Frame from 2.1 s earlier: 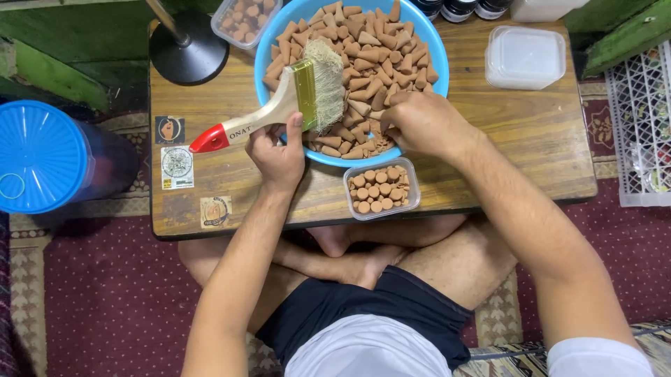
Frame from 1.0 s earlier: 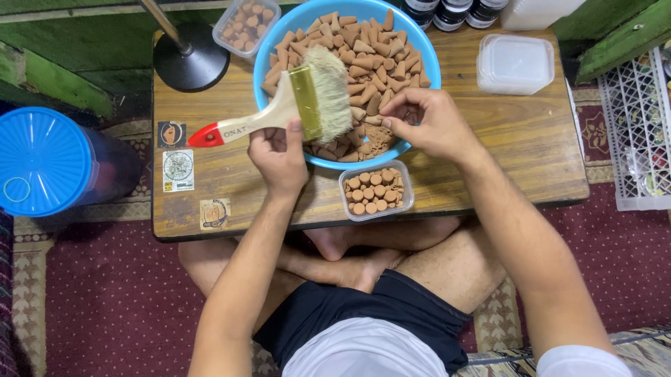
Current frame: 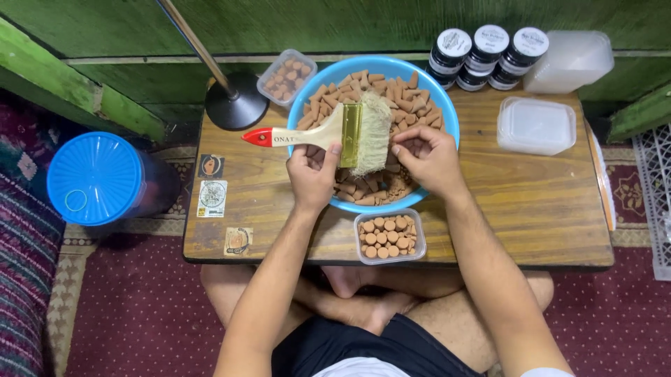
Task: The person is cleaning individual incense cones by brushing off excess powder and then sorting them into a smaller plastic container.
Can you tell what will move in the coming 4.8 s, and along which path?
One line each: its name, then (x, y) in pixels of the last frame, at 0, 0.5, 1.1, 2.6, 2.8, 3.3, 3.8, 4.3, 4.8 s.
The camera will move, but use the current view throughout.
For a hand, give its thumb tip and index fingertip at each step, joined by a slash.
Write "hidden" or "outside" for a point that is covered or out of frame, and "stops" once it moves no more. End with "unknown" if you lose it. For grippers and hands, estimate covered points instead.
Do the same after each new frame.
small brown incense cone: (392, 145) (389, 146) (387, 147) (384, 156) (388, 154) (383, 163) (389, 152) (384, 156) (383, 155)
left hand: (338, 143)/(329, 155) (343, 139)/(332, 154) (336, 136)/(324, 145) stops
right hand: (394, 149)/(394, 137) (391, 150)/(392, 141) (390, 153)/(390, 142) (389, 160)/(388, 151) (394, 158)/(393, 148) (389, 169)/(388, 158) (395, 158)/(394, 145) (390, 159)/(392, 148) (388, 160)/(390, 149)

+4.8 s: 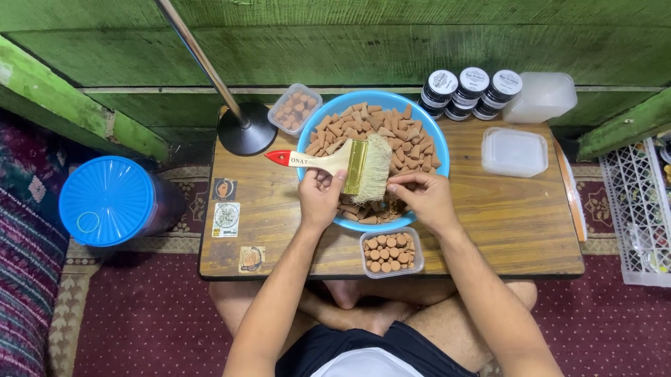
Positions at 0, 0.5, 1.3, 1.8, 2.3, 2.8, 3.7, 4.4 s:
wide paintbrush with red-tipped handle: (338, 164) (344, 166) (331, 164) (315, 162) (314, 164) (315, 166) (316, 166) (323, 179)
small brown incense cone: (387, 184) (400, 177) (406, 180) (415, 164) hidden hidden hidden (369, 249)
left hand: (346, 170)/(333, 174) (348, 173)/(333, 180) (337, 168)/(325, 175) (324, 169)/(309, 163) (324, 171)/(307, 163) (327, 172)/(314, 168) (327, 169)/(318, 171) (336, 179)/(325, 189)
right hand: (392, 189)/(393, 179) (403, 178)/(407, 170) (411, 187)/(410, 180) (420, 170)/(417, 161) (409, 167)/(396, 161) (404, 165)/(396, 168) (396, 157)/(400, 159) (375, 253)/(374, 247)

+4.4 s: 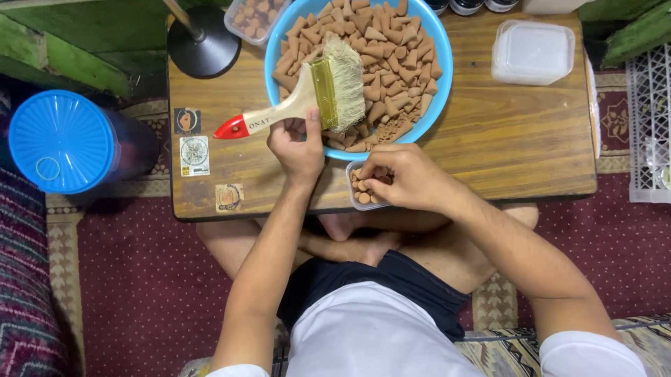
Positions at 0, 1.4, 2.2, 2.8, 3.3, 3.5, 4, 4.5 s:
small brown incense cone: hidden hidden hidden hidden hidden hidden (393, 122) (376, 170)
left hand: (318, 103)/(307, 117) (320, 121)/(311, 131) (320, 120)/(310, 132) (318, 122)/(308, 125) (315, 119)/(305, 131) stops
right hand: (369, 185)/(367, 179) (414, 112)/(411, 111) (404, 127)/(402, 117) (399, 78)/(410, 54) (396, 126)/(398, 123) (395, 126)/(400, 123) (401, 126)/(403, 123) (384, 168)/(379, 168)

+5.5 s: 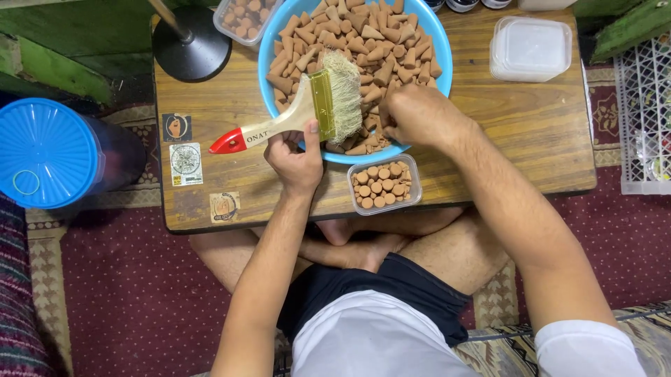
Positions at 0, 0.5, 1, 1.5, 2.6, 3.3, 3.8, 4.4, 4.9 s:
right hand: (391, 132)/(397, 126) (387, 139)/(391, 134) (389, 134)/(391, 131) (389, 133)/(390, 129) (389, 136)/(397, 132) (365, 205)/(370, 201) (378, 196)/(376, 197) (425, 126)/(416, 123) (411, 125)/(412, 119)

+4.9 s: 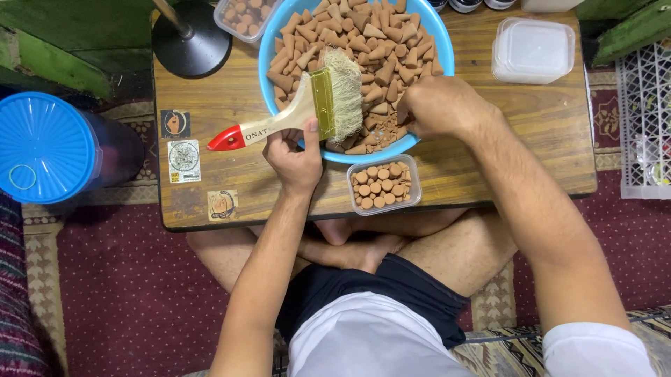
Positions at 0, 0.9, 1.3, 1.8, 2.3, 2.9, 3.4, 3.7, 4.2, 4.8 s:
wide paintbrush with red-tipped handle: (299, 112) (299, 112) (297, 114) (298, 114) (299, 112) (316, 113) (316, 112) (309, 110) (304, 107) (305, 120)
small brown incense cone: hidden hidden hidden hidden (385, 118) (385, 114) (385, 112) (381, 116) (377, 128) (359, 195)
left hand: (315, 116)/(303, 129) (313, 119)/(302, 129) (314, 117)/(302, 130) (314, 116)/(303, 133) (315, 116)/(303, 136) (328, 118)/(315, 135) (331, 117)/(318, 133) (317, 115)/(306, 129) (316, 112)/(297, 123) (322, 122)/(309, 138)
right hand: (414, 124)/(414, 119) (400, 135)/(400, 126) (392, 136)/(398, 127) (392, 130)/(391, 128) (396, 121)/(392, 117) (391, 117)/(397, 102) (388, 116)/(389, 104) (384, 119)/(385, 107) (380, 131)/(378, 121) (365, 197)/(363, 197)

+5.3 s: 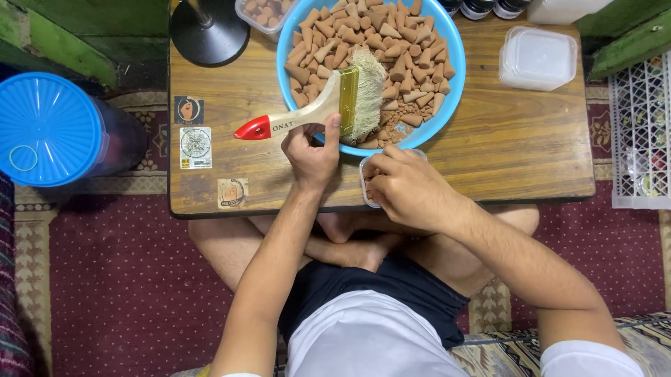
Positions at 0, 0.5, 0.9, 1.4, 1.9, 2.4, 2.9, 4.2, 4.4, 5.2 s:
wide paintbrush with red-tipped handle: (324, 108) (326, 110) (328, 103) (331, 101) (328, 99) (328, 99) (336, 96) (315, 88) (321, 101) (323, 106)
small brown incense cone: hidden hidden hidden hidden hidden (404, 115) (399, 115) (391, 140) (379, 174) (374, 182)
left hand: (338, 115)/(324, 129) (339, 116)/(325, 131) (341, 109)/(326, 125) (344, 106)/(328, 119) (341, 105)/(327, 119) (342, 103)/(327, 120) (346, 105)/(330, 120) (327, 90)/(316, 103) (335, 105)/(319, 121) (333, 111)/(321, 125)
right hand: (374, 188)/(380, 191) (381, 199)/(381, 197) (442, 114)/(440, 112) (420, 116)/(421, 114) (418, 111)/(422, 108) (414, 117)/(414, 108) (403, 121)/(405, 96) (401, 146)/(395, 138) (389, 176)/(382, 172) (385, 185)/(383, 184)

